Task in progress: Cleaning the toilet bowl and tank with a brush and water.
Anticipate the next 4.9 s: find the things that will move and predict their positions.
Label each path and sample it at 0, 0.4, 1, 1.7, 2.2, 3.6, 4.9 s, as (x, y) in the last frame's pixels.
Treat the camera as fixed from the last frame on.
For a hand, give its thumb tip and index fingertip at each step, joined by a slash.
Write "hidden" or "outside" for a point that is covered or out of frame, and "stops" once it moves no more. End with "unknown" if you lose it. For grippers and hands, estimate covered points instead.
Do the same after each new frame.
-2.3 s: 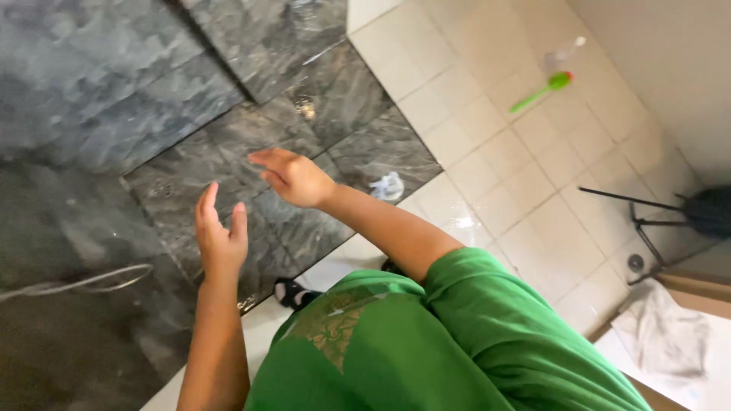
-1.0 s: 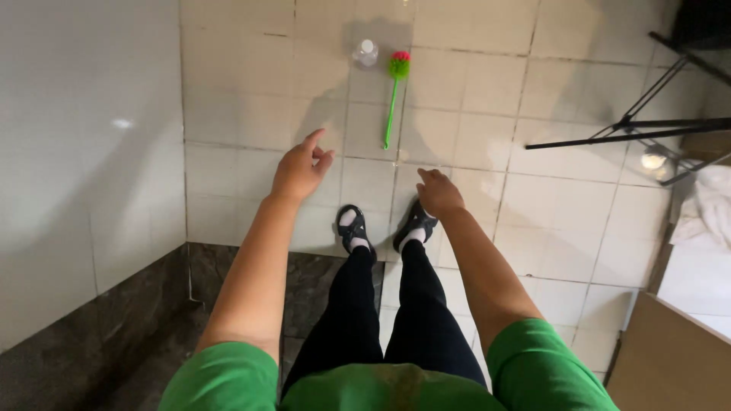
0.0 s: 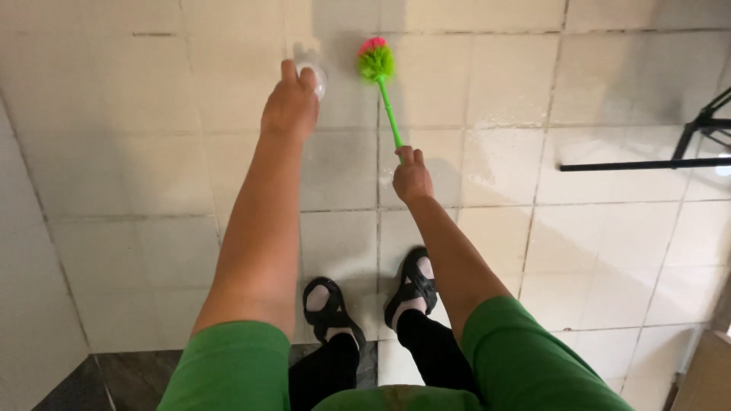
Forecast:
green toilet brush with pink tip: (384, 94) (525, 140) outside outside outside stops
clear plastic water bottle: (311, 80) (390, 175) outside outside outside outside outside
white bottle cap: (306, 73) (387, 190) hidden outside outside hidden outside
left hand: (313, 98)/(307, 79) (389, 201)/(387, 171) unknown
right hand: (402, 170)/(401, 154) (506, 204)/(529, 179) outside outside outside unknown

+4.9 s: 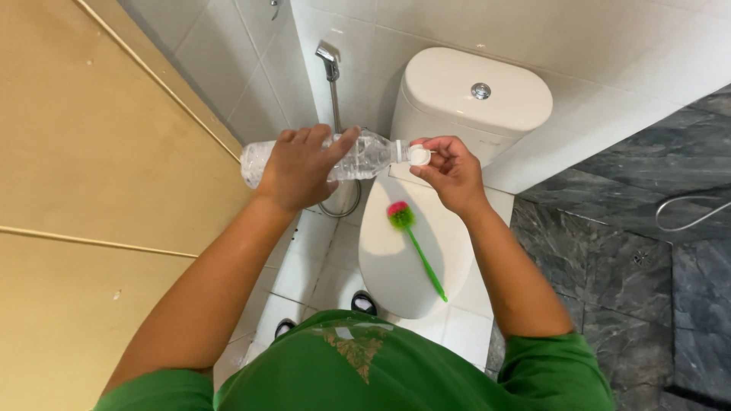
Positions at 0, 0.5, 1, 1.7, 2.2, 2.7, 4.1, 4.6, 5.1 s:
clear plastic water bottle: (324, 159) (332, 151) (339, 147) (338, 142) (343, 138) (357, 162) (299, 223) (339, 257) (404, 263)
white bottle cap: (419, 155) (426, 152) (429, 146) (425, 138) (431, 135) (451, 115) (316, 208) (366, 253) (414, 265)
left hand: (333, 182)/(354, 130) (339, 175)/(365, 123) (346, 170)/(369, 119) (346, 165)/(368, 115) (350, 160)/(374, 113) (358, 185)/(360, 135) (289, 252)/(300, 204) (321, 275)/(348, 240) (398, 274)/(409, 252)
right hand: (417, 169)/(425, 149) (423, 166)/(432, 146) (425, 161)/(435, 142) (421, 154)/(432, 137) (426, 152)/(437, 134) (444, 127)/(456, 113) (315, 213)/(328, 200) (356, 266)/(373, 250) (435, 284)/(442, 287)

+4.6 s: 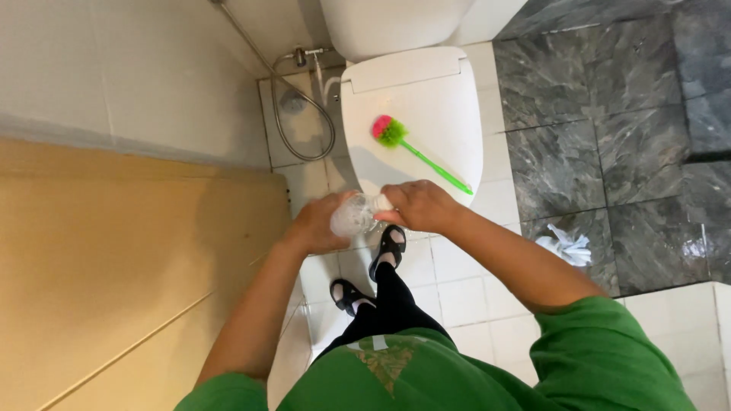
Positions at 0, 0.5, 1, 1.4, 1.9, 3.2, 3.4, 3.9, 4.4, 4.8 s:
green toilet brush with pink tip: (416, 152) (418, 154) outside outside outside outside outside outside outside outside
clear plastic water bottle: (354, 216) (418, 180) (422, 143) (415, 141) stops
white bottle cap: (384, 203) (432, 177) (431, 141) stops
left hand: (346, 243)/(353, 192) (418, 193)/(418, 164) (423, 161)/(417, 115) (382, 165)/(360, 111) (255, 13)/outside outside outside outside outside outside
right hand: (378, 218)/(386, 192) (454, 178)/(462, 179) (479, 48)/(488, 19) (460, 14)/outside outside outside outside (427, 14)/(440, 1) (447, 40)/(458, 53) (453, 51)/(467, 61)

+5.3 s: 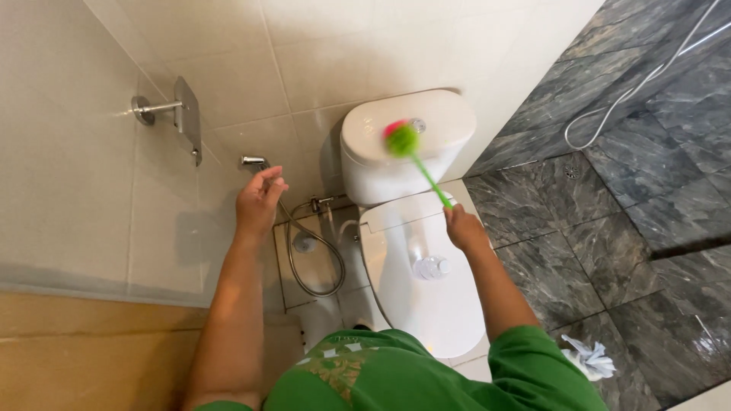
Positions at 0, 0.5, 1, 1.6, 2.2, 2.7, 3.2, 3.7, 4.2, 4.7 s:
green toilet brush with pink tip: (419, 166) (461, 158) (477, 160) (475, 165) (416, 136) (457, 122) (404, 175) (351, 137) (350, 180) (363, 170)
left hand: (280, 180)/(280, 168) (276, 179)/(275, 168) (267, 176)/(268, 168) (250, 180)/(250, 172) (248, 177)/(249, 171) (247, 181)/(247, 174) (248, 180)/(248, 174) (250, 175)/(251, 168) (247, 184)/(248, 178) (248, 182)/(251, 176)
right hand: (452, 209)/(462, 215) (458, 203)/(464, 214) (468, 205)/(476, 214) (471, 212)/(481, 220) (437, 184)/(443, 176) (455, 166)/(461, 165) (453, 210)/(463, 215) (375, 198)/(379, 191) (369, 204)/(379, 208) (400, 210)/(412, 211)

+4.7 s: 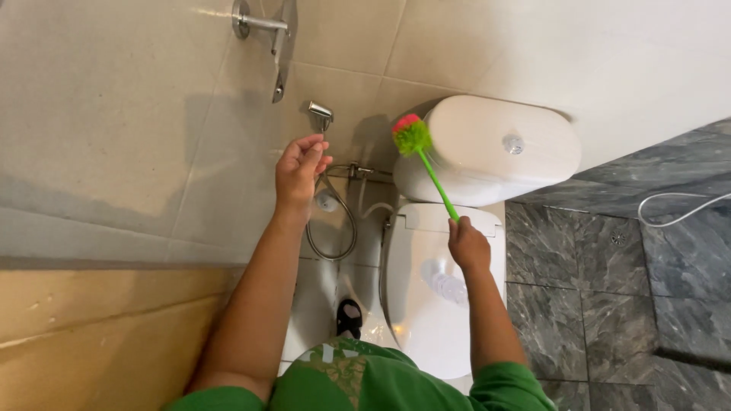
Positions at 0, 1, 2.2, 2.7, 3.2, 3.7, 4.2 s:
green toilet brush with pink tip: (427, 166) (460, 168) (558, 193) (533, 201) (468, 219) (478, 208) (498, 199)
left hand: (317, 144)/(320, 136) (314, 144)/(318, 137) (349, 182)/(354, 177) (369, 187)/(375, 185) (320, 165)/(330, 162) (311, 154)/(316, 137) (330, 161)/(346, 155)
right hand: (449, 224)/(459, 229) (506, 214)/(510, 204) (521, 232)/(517, 238) (514, 227)/(509, 231) (448, 218)/(434, 222) (428, 209)/(425, 217) (434, 204)/(432, 214)

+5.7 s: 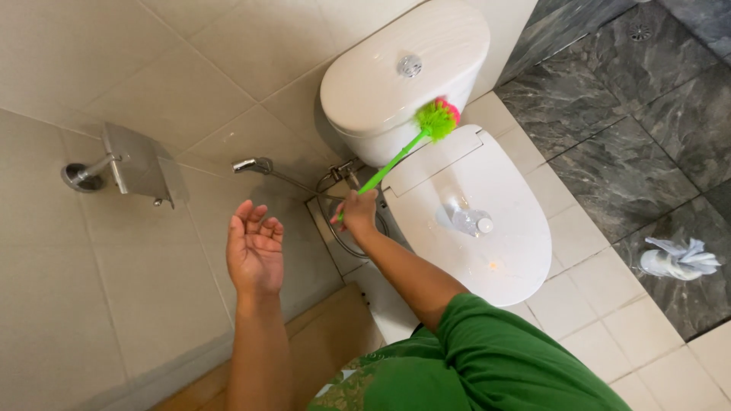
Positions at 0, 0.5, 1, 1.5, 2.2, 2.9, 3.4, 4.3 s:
green toilet brush with pink tip: (409, 146) (350, 187) (454, 171) (453, 190) (459, 187) (452, 203) (463, 183) (466, 226)
clear plastic water bottle: (471, 223) (471, 223) (471, 223) (471, 223) (471, 223) (509, 264) (544, 321) (517, 259)
white bottle cap: (485, 225) (485, 225) (485, 225) (485, 225) (498, 252) (510, 276) (558, 340) (522, 268)
left hand: (231, 222)/(247, 207) (238, 220)/(255, 205) (301, 239)/(310, 225) (428, 323)/(414, 305) (512, 221)/(478, 204) (514, 272)/(497, 274) (559, 329)/(543, 333) (532, 261)/(510, 259)
right hand: (353, 190)/(358, 193) (343, 202)/(342, 207) (513, 179)/(507, 180) (505, 206)/(502, 192) (509, 179)/(502, 169) (499, 184)/(499, 176) (515, 208)/(518, 201) (518, 213)/(498, 194)

